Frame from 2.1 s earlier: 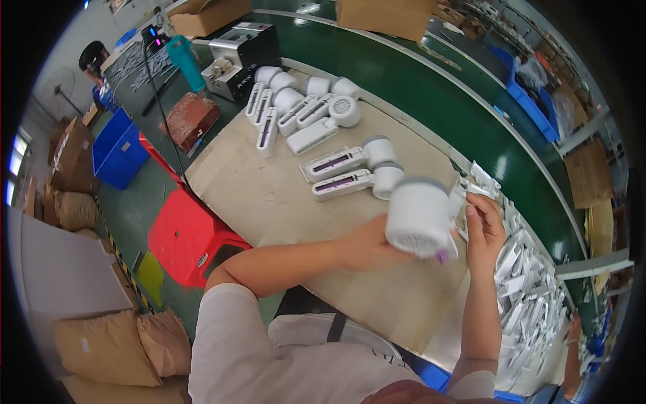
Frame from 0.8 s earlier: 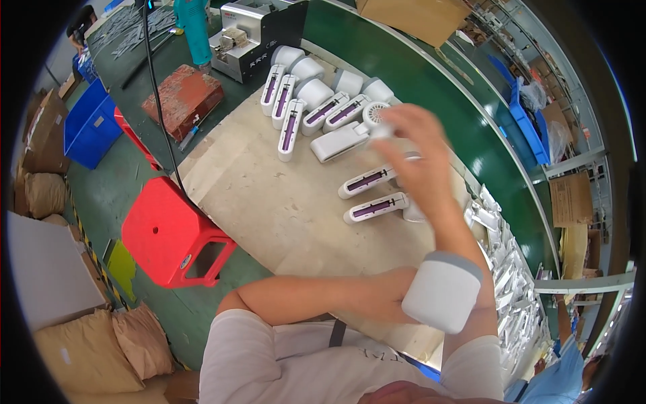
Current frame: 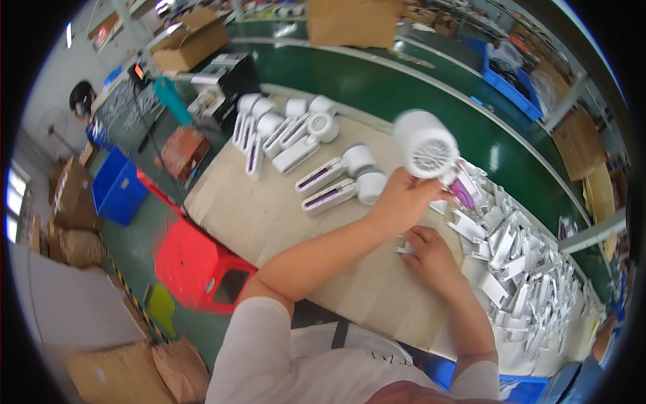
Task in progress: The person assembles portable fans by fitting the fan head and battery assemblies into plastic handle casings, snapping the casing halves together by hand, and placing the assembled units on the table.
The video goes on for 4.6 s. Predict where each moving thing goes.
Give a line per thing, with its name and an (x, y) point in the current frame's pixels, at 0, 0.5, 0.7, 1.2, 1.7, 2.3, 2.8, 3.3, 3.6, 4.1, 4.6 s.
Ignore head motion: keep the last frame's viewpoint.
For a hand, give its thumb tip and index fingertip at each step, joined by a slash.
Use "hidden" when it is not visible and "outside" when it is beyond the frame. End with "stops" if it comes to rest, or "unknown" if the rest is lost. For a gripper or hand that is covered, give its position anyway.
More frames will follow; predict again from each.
white portable fan with purple battery: (434, 167) (425, 195) (425, 198) (426, 199) (441, 231) (427, 194) (427, 202) (431, 200) (428, 202) (428, 195) (429, 208)
white plastic handle cover: (406, 246) (449, 214) (449, 215) (464, 224) (478, 223) (452, 242) (456, 242) (456, 242) (452, 243) (475, 226) (448, 225)
left hand: (435, 180)/(444, 160) (426, 200)/(430, 185) (423, 204)/(429, 187) (429, 212)/(438, 198) (438, 234)/(443, 226) (433, 205)/(434, 182) (426, 219)/(427, 198) (434, 210)/(438, 189) (433, 211)/(436, 188) (433, 205)/(436, 187) (427, 213)/(428, 194)
right hand: (408, 259)/(407, 231) (445, 228)/(461, 199) (444, 228)/(461, 198) (456, 237)/(474, 204) (461, 228)/(470, 193) (438, 242)/(457, 207) (443, 244)/(462, 209) (442, 241)/(462, 210) (437, 243)/(458, 212) (456, 236)/(478, 195) (442, 234)/(470, 194)

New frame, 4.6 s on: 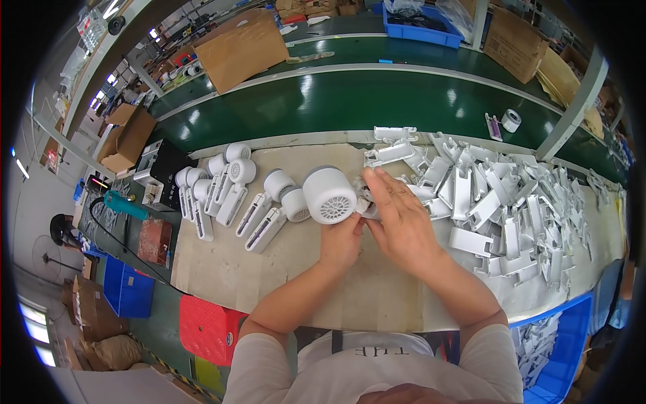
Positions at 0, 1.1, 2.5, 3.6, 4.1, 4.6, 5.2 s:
white portable fan with purple battery: (349, 200) (349, 202) (322, 189) (312, 186) (326, 202) (316, 197) (337, 189)
white plastic handle cover: (371, 209) (372, 212) (358, 198) (347, 200) (362, 213) (352, 206) (375, 217)
left hand: (354, 204)/(349, 186) (357, 208)/(351, 190) (325, 189)/(327, 170) (316, 185)/(315, 167) (329, 208)/(327, 177) (320, 196)/(316, 170) (339, 191)/(346, 178)
right hand: (374, 218)/(373, 170) (373, 220)/(373, 170) (370, 203)/(369, 202) (370, 199)/(367, 210) (374, 221)/(386, 214) (368, 218)/(373, 203) (376, 221)/(375, 188)

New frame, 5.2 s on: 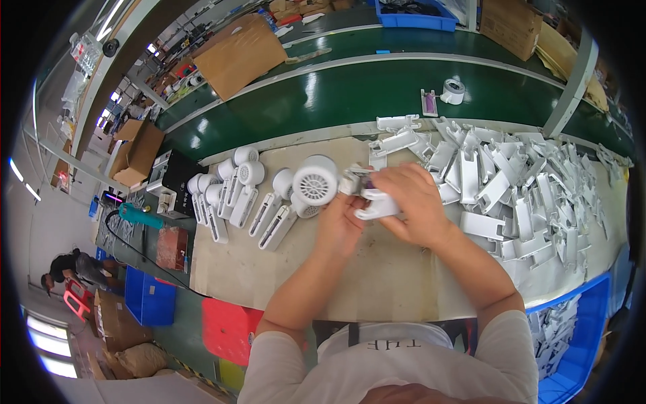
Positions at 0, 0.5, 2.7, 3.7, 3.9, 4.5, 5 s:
white portable fan with purple battery: (341, 182) (327, 176) (335, 181) (332, 178) (338, 185) (341, 189) (349, 194)
white plastic handle cover: (380, 206) (416, 168) (407, 169) (420, 159) (377, 192) (374, 196) (373, 198)
left hand: (343, 183)/(350, 169) (324, 175)/(335, 164) (338, 179)/(345, 164) (334, 178)/(339, 162) (346, 182)/(349, 166) (345, 188)/(345, 167) (351, 195)/(345, 169)
right hand: (382, 210)/(377, 177) (402, 173)/(397, 153) (386, 186)/(393, 166) (403, 177)/(405, 135) (383, 203)/(373, 163) (384, 211)/(376, 165) (382, 210)/(374, 162)

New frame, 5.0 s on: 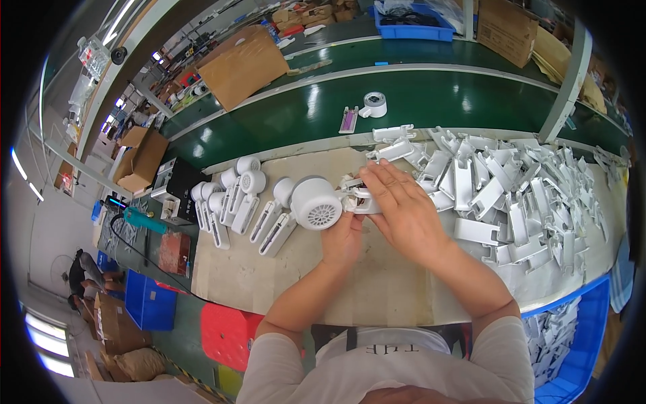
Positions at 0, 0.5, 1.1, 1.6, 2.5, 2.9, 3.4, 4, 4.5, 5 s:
white portable fan with purple battery: (343, 201) (344, 202) (324, 200) (329, 200) (243, 209) (243, 209) (243, 209) (243, 209) (243, 209) (265, 204)
white plastic handle cover: (369, 206) (367, 207) (357, 201) (366, 206) (276, 218) (250, 221) stops
white assembled portable fan: (275, 206) (275, 206) (275, 206) (275, 206) (275, 206) (275, 206) (275, 206) (275, 206) (275, 206) (294, 195)
left hand: (348, 203)/(342, 178) (343, 202)/(343, 179) (325, 200)/(323, 179) (334, 199)/(329, 179) (265, 207)/(259, 197) (245, 206)/(243, 201) (253, 204)/(251, 204) (267, 202)/(259, 203) (253, 205)/(247, 197) (304, 227)/(305, 200)
right hand: (377, 217)/(368, 171) (376, 217)/(363, 174) (373, 203)/(379, 171) (373, 208)/(383, 206) (380, 222)/(379, 219) (379, 225)/(378, 222) stops

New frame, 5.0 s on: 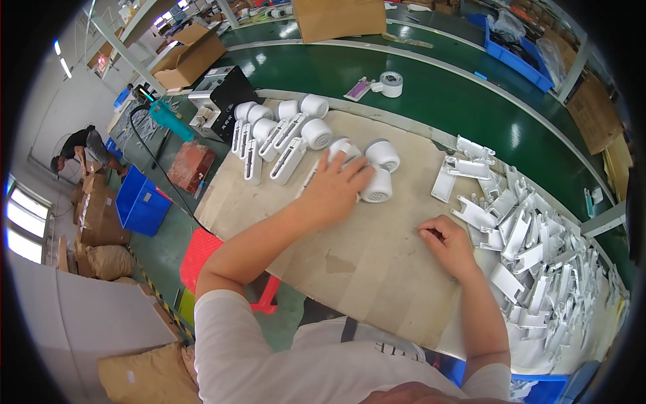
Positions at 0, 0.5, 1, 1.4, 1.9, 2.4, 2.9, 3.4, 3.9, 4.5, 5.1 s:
white portable fan with purple battery: (333, 158) (319, 148) stops
white portable fan with purple battery: (374, 87) (367, 83) (370, 81) (426, 112) (447, 199) (446, 211) (450, 226) (456, 224) (439, 190) (437, 181) (452, 206)
white plastic handle cover: (474, 214) (474, 214) (474, 214) (474, 214) (474, 214) (474, 214) (474, 214) (474, 214) (463, 216) (486, 224) (453, 245)
white assembled portable fan: (365, 162) (353, 151) stops
white assembled portable fan: (358, 189) (342, 173) stops
left hand: (352, 197)/(368, 171) (351, 94)/(351, 87) (357, 92)/(350, 83) (412, 98)/(416, 101) (426, 170)/(438, 166) (428, 218)/(428, 205) (427, 236)/(429, 219) (442, 224)/(448, 220) (429, 187)/(439, 182) (421, 184)/(431, 165) (431, 212)/(434, 179)
right hand: (425, 234)/(424, 230) (424, 233)/(424, 228) (426, 226)/(426, 222) (441, 218)/(454, 196) (447, 223)/(481, 181) (474, 217)/(478, 194) (466, 251)/(466, 215) (503, 214)/(503, 192) (465, 227)/(467, 201) (489, 205)/(485, 191) (458, 233)/(457, 208)

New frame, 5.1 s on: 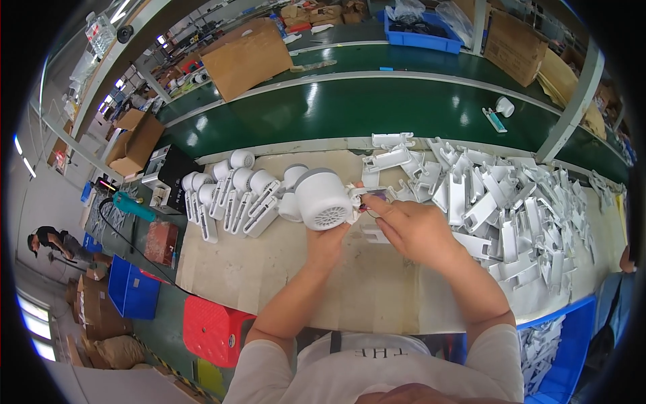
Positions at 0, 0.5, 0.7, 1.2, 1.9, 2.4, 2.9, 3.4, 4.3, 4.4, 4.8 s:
white portable fan with purple battery: (348, 202) (333, 191) (337, 195) (348, 207) (326, 215) (319, 202) (326, 209) (323, 200) (184, 241) (182, 238) (184, 224)
white plastic handle cover: (380, 234) (392, 218) (371, 221) (373, 218) (364, 226) (353, 211) (362, 218) (355, 210) (197, 262) (194, 259) (196, 250)
left hand: (352, 213)/(346, 184) (331, 196)/(335, 177) (337, 201)/(335, 179) (354, 213)/(346, 190) (336, 222)/(333, 193) (326, 208)/(322, 184) (331, 211)/(327, 189) (322, 197)/(331, 185) (188, 242)/(181, 241) (185, 237)/(178, 239) (185, 223)/(171, 218)
right hand: (385, 222)/(373, 200) (390, 219)/(380, 194) (376, 218)/(369, 203) (375, 216)/(369, 200) (379, 229)/(379, 219) (370, 215)/(374, 209) (374, 218)/(389, 218) (361, 226)/(372, 213) (380, 225)/(373, 218) (380, 226)/(374, 219) (386, 213)/(384, 206)

